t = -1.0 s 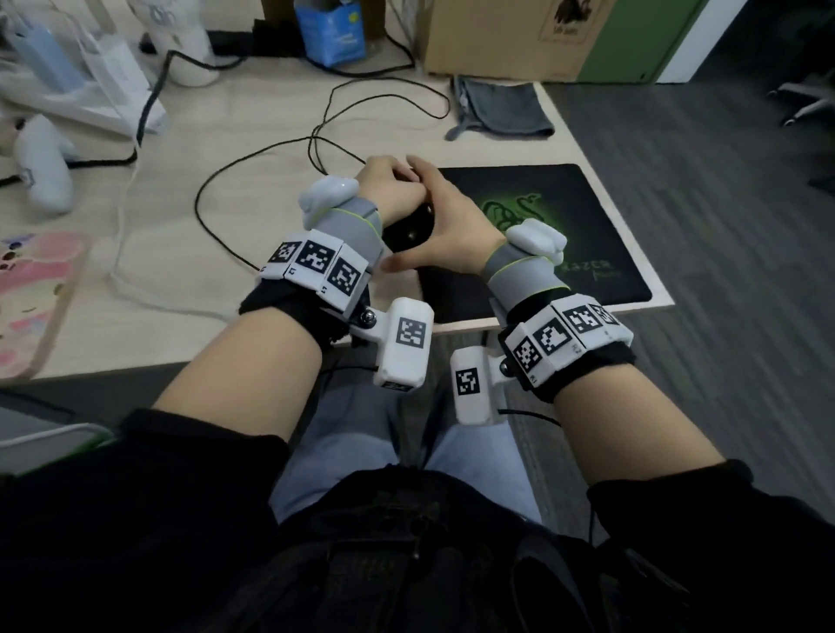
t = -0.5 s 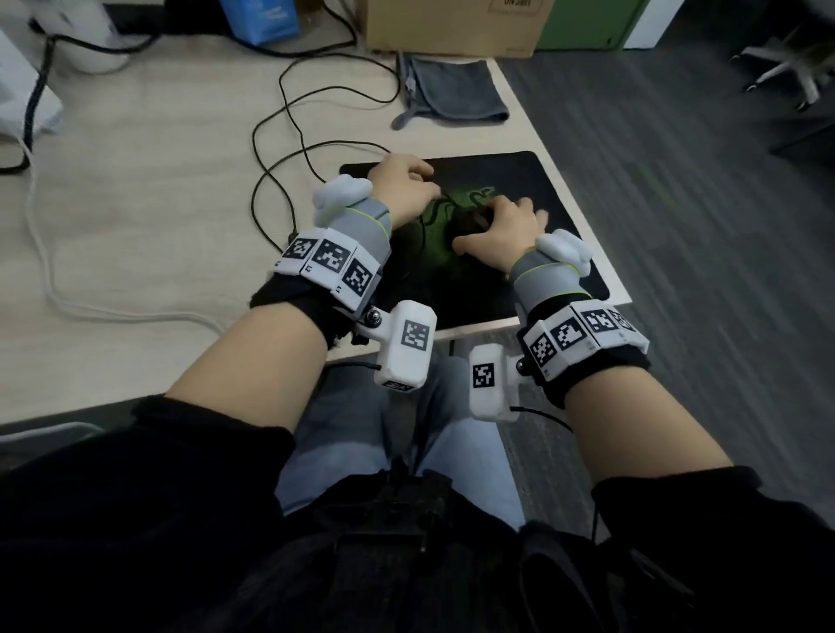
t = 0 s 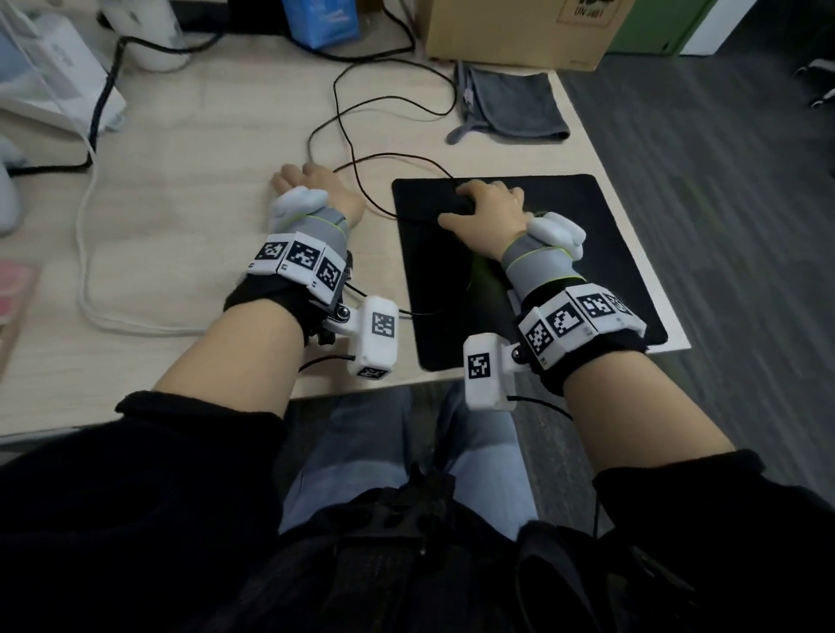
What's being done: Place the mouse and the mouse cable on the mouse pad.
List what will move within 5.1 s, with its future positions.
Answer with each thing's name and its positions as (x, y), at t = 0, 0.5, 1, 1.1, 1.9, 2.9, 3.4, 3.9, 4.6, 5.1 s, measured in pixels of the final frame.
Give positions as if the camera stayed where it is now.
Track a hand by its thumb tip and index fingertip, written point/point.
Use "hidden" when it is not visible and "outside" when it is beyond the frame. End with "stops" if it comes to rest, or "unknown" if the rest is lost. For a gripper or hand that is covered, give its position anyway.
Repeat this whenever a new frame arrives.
thin black mouse cable: (355, 154) (355, 154) (365, 167) (369, 171) (382, 136) (532, 112) (532, 101) (537, 178) (521, 200) (520, 198)
left hand: (340, 197)/(312, 182) (350, 201)/(328, 186) (360, 207)/(346, 199) (361, 209)/(352, 213) (335, 176)/(372, 177) (480, 141)/(468, 143) (506, 89)/(497, 71) (478, 260)/(475, 242) (426, 208)/(421, 185) (401, 233)/(401, 215)
right hand: (442, 216)/(461, 190) (395, 216)/(386, 211) (403, 218)/(390, 210) (399, 237)/(393, 220) (391, 174)/(404, 120) (592, 151)/(603, 186) (588, 141)/(581, 171) (602, 237)/(577, 201) (602, 276)/(598, 252) (588, 266)/(610, 268)

